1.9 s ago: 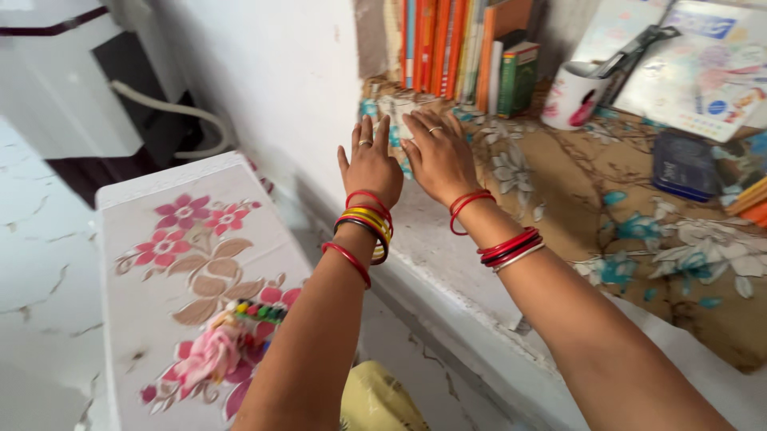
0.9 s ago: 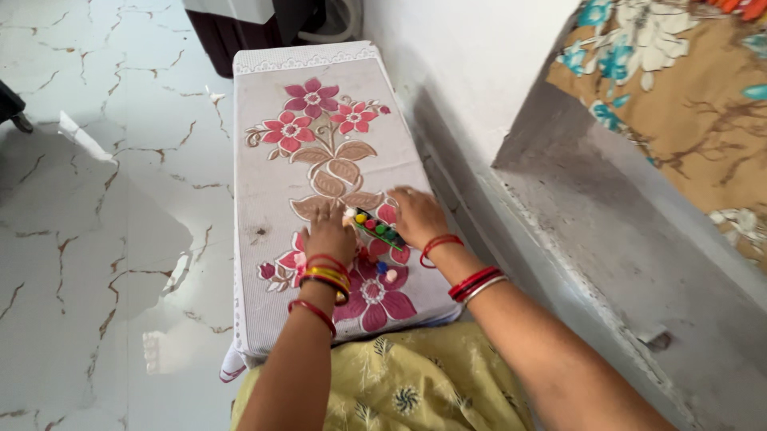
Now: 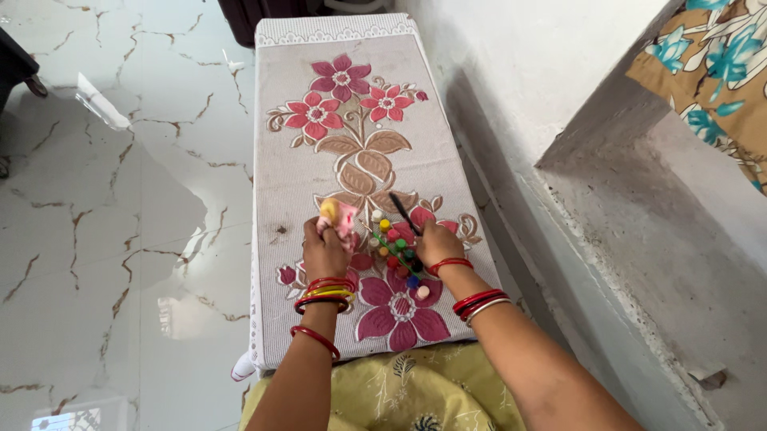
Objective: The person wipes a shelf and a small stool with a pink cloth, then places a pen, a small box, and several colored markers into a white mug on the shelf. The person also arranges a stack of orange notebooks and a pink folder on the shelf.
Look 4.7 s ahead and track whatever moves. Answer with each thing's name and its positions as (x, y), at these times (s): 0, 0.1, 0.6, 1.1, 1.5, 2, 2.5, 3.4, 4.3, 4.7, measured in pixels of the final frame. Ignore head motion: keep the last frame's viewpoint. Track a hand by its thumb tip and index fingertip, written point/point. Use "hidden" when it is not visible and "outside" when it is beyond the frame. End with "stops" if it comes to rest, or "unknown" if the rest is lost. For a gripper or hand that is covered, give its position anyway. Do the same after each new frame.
pink cloth: (338, 223) (338, 214) (373, 147) (562, 145) (564, 171) (550, 241) (657, 259) outside outside outside
black pen: (406, 217) (406, 206) (410, 219) (531, 206) (627, 171) (622, 171) (720, 171) outside outside outside
left hand: (330, 225)/(325, 221) (327, 217)/(325, 217) (375, 139)/(362, 125) (540, 155)/(508, 138) (550, 166)/(522, 158) (543, 168)/(553, 119) (694, 180)/(682, 154) (740, 218)/(728, 164) outside/(751, 181) outside
right hand: (418, 237)/(425, 229) (415, 231)/(422, 222) (414, 227)/(404, 203) (518, 199)/(512, 196) (606, 165)/(585, 154) (588, 171)/(596, 167) (683, 158)/(657, 158) outside/(742, 145) outside outside

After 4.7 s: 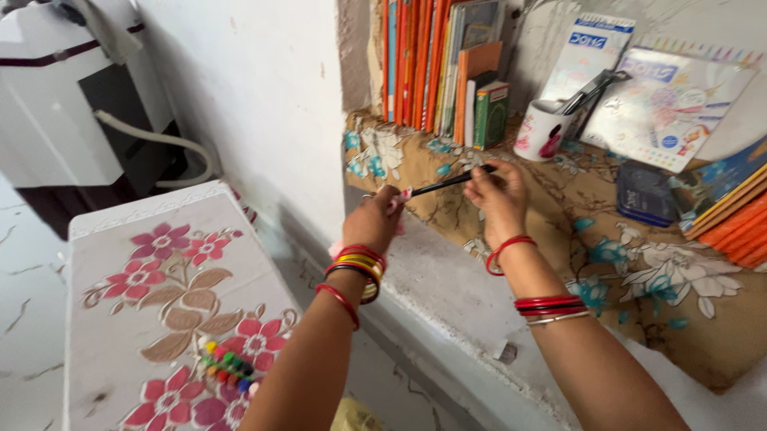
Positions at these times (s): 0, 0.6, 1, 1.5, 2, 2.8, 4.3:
pink cloth: (394, 205) (527, 153) (520, 170) (489, 179) (415, 168) (197, 301) (211, 271)
black pen: (449, 182) (578, 110) (571, 103) (573, 102) hidden hidden hidden
paint pot strip with yellow, red and green lids: (229, 358) (229, 358) (229, 358) (229, 358) (229, 358) (229, 358) (209, 308)
left hand: (406, 201)/(398, 197) (528, 163)/(524, 127) (531, 173)/(518, 150) (529, 177)/(526, 148) (417, 187)/(412, 150) (199, 322)/(189, 290) (186, 269)/(185, 270)
right hand: (477, 171)/(487, 164) (598, 113)/(606, 106) (588, 92)/(591, 82) (539, 152)/(541, 140) (428, 191)/(422, 176) (253, 320)/(245, 313) (236, 303)/(215, 302)

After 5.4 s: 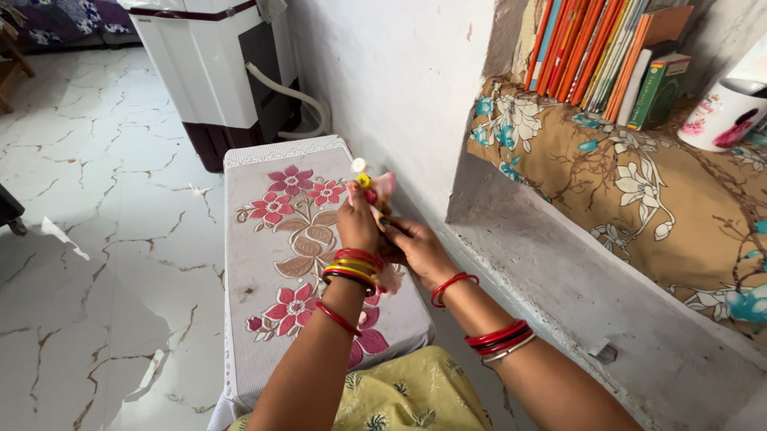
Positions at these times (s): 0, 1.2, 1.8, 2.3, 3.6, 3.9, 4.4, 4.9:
pink cloth: (382, 204) (399, 203) (452, 194) (568, 170) (668, 167) (664, 154) (552, 160) (418, 168)
paint pot strip with yellow, red and green lids: (373, 199) (418, 198) (489, 176) (639, 150) (759, 90) stops
left hand: (353, 186)/(375, 198) (386, 167)/(392, 163) (455, 162)/(437, 147) (563, 166)/(566, 139) (684, 196)/(656, 145) (661, 173)/(657, 140) (546, 176)/(553, 142) (409, 185)/(417, 161)
right hand: (390, 229)/(377, 223) (441, 222)/(438, 213) (520, 197)/(520, 191) (674, 178)/(683, 168) (755, 135)/outside (683, 157)/(687, 141) (557, 170)/(554, 152) (430, 192)/(426, 176)

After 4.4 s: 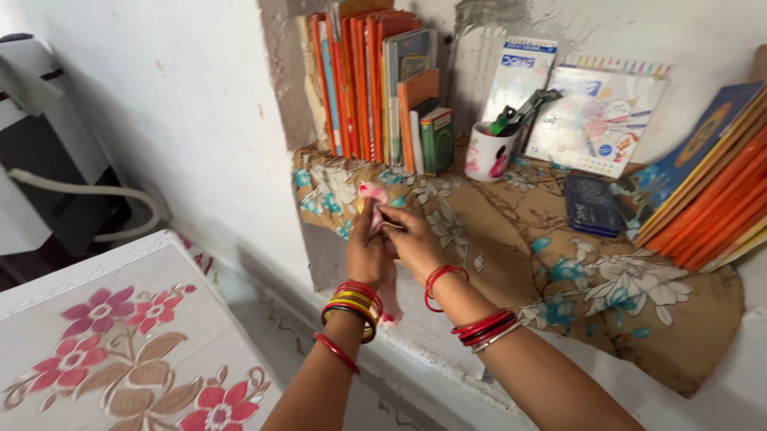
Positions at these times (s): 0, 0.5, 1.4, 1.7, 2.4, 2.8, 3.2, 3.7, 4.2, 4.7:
pink cloth: (376, 215) (232, 270) (141, 415) (145, 394) (207, 334) (253, 330) (332, 307) (398, 282) (467, 183) (496, 181)
paint pot strip with red, orange and blue lids: hidden hidden outside (211, 393) (228, 363) (277, 312) (344, 284) (404, 253) (502, 164) (539, 91)
left hand: (376, 233)/(371, 198) (238, 286)/(238, 256) outside/(139, 414) (160, 420)/(151, 389) (210, 313)/(216, 305) (218, 294)/(245, 288) (346, 273)/(348, 270) (402, 246)/(397, 238) (471, 190)/(444, 157) (486, 190)/(483, 177)
right hand: (383, 225)/(376, 208) (266, 285)/(258, 267) outside (224, 410)/(216, 400) (249, 365)/(231, 359) (305, 327)/(288, 320) (355, 309)/(350, 292) (426, 277)/(422, 259) (534, 190)/(536, 185) (569, 95)/(574, 89)

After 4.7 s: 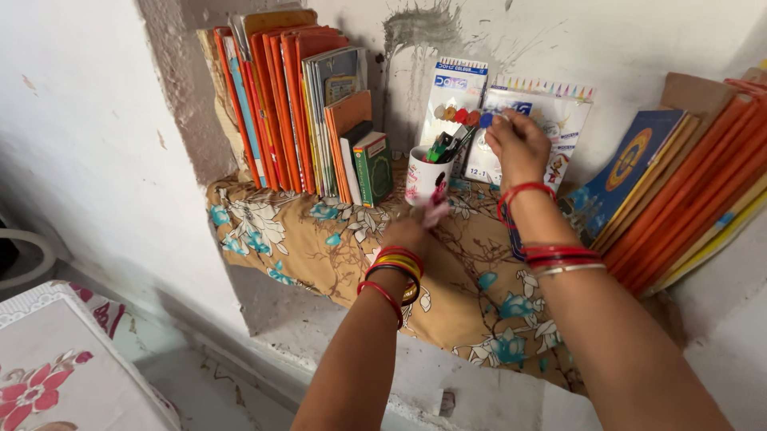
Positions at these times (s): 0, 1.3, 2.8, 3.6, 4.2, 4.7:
pink cloth: (433, 214) (427, 217) (412, 245) stops
paint pot strip with red, orange and blue lids: (469, 117) (455, 133) (448, 140) (448, 141) (450, 133) (441, 132)
left hand: (426, 218)/(422, 204) (425, 228)/(421, 225) (430, 159)/(429, 144) (445, 147)/(435, 125) (454, 140)/(445, 131) (434, 116)/(440, 126)
right hand: (497, 121)/(501, 114) (457, 125)/(460, 114) (423, 186)/(468, 142) (415, 192)/(461, 145) stops

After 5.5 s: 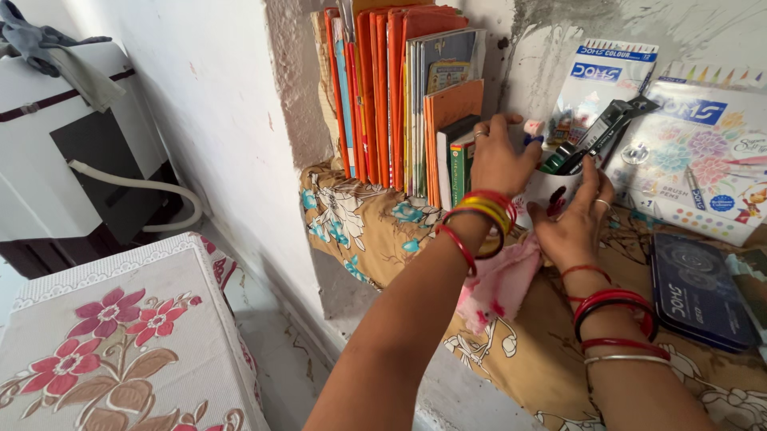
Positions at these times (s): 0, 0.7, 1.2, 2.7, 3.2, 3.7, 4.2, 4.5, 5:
pink cloth: (497, 281) (497, 281) (497, 281) (497, 281) (505, 300) (503, 311) (310, 338) (209, 377) outside
paint pot strip with yellow, red and green lids: (558, 158) (558, 158) (565, 153) (542, 153) (542, 153) (542, 153) (542, 153) hidden hidden
paint pot strip with red, orange and blue lids: (532, 138) (534, 138) hidden (573, 152) (573, 152) (573, 152) (573, 152) hidden hidden
left hand: (535, 143)/(514, 118) (524, 156)/(524, 139) (559, 160)/(536, 135) (535, 162)/(527, 125) (524, 248)/(506, 232) (489, 281)/(483, 271) (336, 303)/(353, 288) (239, 349)/(242, 336) outside
right hand: (532, 208)/(591, 157) (538, 213)/(594, 157) (538, 209)/(589, 159) (561, 219)/(603, 161) (518, 244)/(518, 230) (512, 263)/(528, 263) (364, 284)/(362, 287) (252, 348)/(250, 344) outside

